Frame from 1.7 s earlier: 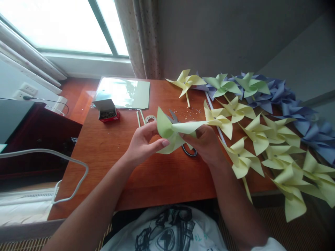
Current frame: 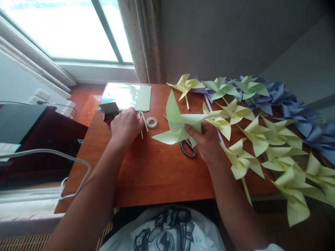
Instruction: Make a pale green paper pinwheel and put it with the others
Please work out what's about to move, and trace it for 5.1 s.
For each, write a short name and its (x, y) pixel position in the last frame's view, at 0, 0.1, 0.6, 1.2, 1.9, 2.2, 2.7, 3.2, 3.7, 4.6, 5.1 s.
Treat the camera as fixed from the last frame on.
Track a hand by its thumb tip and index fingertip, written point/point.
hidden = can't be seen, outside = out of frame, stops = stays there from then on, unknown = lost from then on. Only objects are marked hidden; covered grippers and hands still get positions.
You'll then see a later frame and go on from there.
pale green paper pinwheel head: (182, 126) (182, 126) (182, 127) (173, 162) (166, 160) (165, 160) (164, 160) (164, 160) (163, 161) hidden hidden
pale green rolled paper stick: (141, 128) (140, 128) (141, 124) (158, 128) (165, 125) (167, 126) (168, 126) (168, 125) (166, 125) (166, 126) (168, 129)
left hand: (141, 118)/(136, 118) (141, 118)/(136, 118) (146, 114)/(147, 113) (164, 121)/(167, 119) (169, 125)/(171, 123) (170, 126)/(171, 127) (171, 127)/(171, 129) (169, 125)/(171, 129) (169, 127)/(169, 126) (168, 128)/(170, 128) (170, 131)/(171, 133)
right hand: (184, 125)/(190, 130) (184, 125)/(190, 131) (185, 127)/(186, 128) (182, 159)/(178, 158) (172, 160)/(173, 156) stops

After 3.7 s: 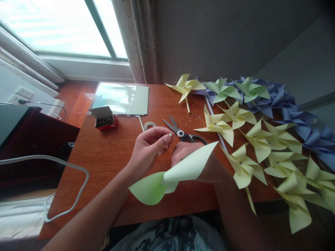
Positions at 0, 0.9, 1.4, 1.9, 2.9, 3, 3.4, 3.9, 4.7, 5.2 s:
pale green paper pinwheel head: (166, 178) hidden hidden (166, 177) (174, 168) (176, 163) (172, 166) (176, 163) stops
pale green rolled paper stick: (169, 137) (169, 139) (171, 142) (172, 142) (165, 143) (165, 144) (167, 146) (177, 147) (177, 151) (177, 152)
left hand: (172, 138)/(172, 136) (171, 140)/(173, 140) (173, 143)/(174, 144) (174, 143)/(174, 144) (172, 136)/(172, 133) (171, 136)/(172, 134) (173, 137)/(174, 138) (178, 147)/(179, 148) (178, 152)/(180, 152) (178, 152)/(179, 153)

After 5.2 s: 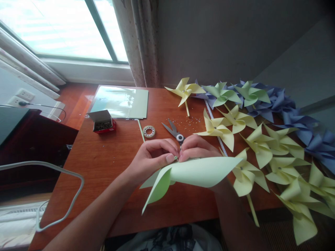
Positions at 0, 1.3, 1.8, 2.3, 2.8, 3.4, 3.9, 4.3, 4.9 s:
left hand: (176, 159)/(178, 160) (177, 160)/(178, 161) (178, 161)/(177, 164) (178, 163)/(178, 164) (177, 164)/(177, 166) (178, 166)/(177, 167) (179, 165)/(179, 166) stops

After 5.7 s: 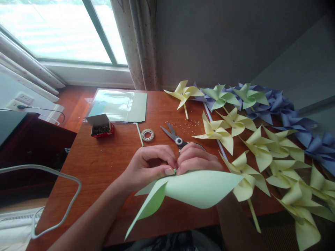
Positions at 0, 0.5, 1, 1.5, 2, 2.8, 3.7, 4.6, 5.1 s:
left hand: (176, 173)/(176, 174) (175, 172)/(176, 174) (176, 171)/(176, 172) (176, 170)/(175, 173) (175, 171)/(175, 173) (175, 174)/(175, 175) (175, 182)/(174, 181) (178, 173)/(179, 173) (178, 171)/(177, 171)
right hand: (183, 176)/(177, 179) (180, 173)/(176, 179) (179, 175)/(178, 179) (179, 178)/(176, 180) (178, 178)/(176, 179) (178, 177)/(177, 181) (178, 180)/(177, 184) (182, 175)/(179, 179) (184, 174)/(177, 176)

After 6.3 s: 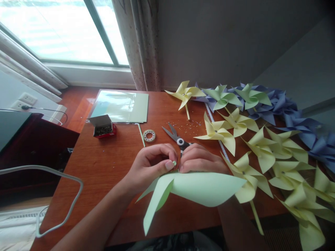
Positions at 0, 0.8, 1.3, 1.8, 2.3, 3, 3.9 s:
pale green paper pinwheel head: (175, 183) (174, 184) (175, 183) (174, 188) (173, 190) (173, 189) (175, 187)
pale green rolled paper stick: (174, 163) (175, 166) (176, 167) (175, 172) (175, 175) (174, 175) (177, 171)
left hand: (176, 165)/(174, 167) (177, 167)/(176, 169) (176, 168)/(177, 170) (177, 175)/(176, 176) (176, 178)/(175, 178) (177, 178)/(174, 179) (179, 173)/(177, 174)
right hand: (182, 175)/(179, 179) (179, 174)/(178, 177) (181, 175)/(179, 177) (180, 176)/(178, 182) (179, 179)/(177, 185) (175, 179)/(175, 185) (185, 178)/(178, 183)

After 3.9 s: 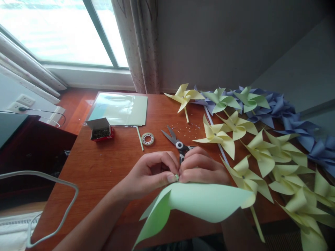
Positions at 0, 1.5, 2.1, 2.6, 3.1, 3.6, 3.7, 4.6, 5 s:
pale green paper pinwheel head: (174, 195) (173, 190) (172, 188) (172, 189) (173, 188) (175, 190) (175, 190) (175, 188) (175, 186)
left hand: (178, 179)/(176, 180) (175, 174)/(174, 177) (175, 173)/(172, 177) (175, 173)/(174, 178) (175, 173)/(172, 178) (177, 176)/(172, 181) stops
right hand: (184, 185)/(177, 190) (182, 182)/(175, 184) (179, 179)/(175, 181) (179, 178)/(174, 180) (179, 182)/(176, 184) (181, 181)/(175, 183) (182, 183)/(176, 183) (182, 179)/(179, 181) (184, 177)/(180, 179)

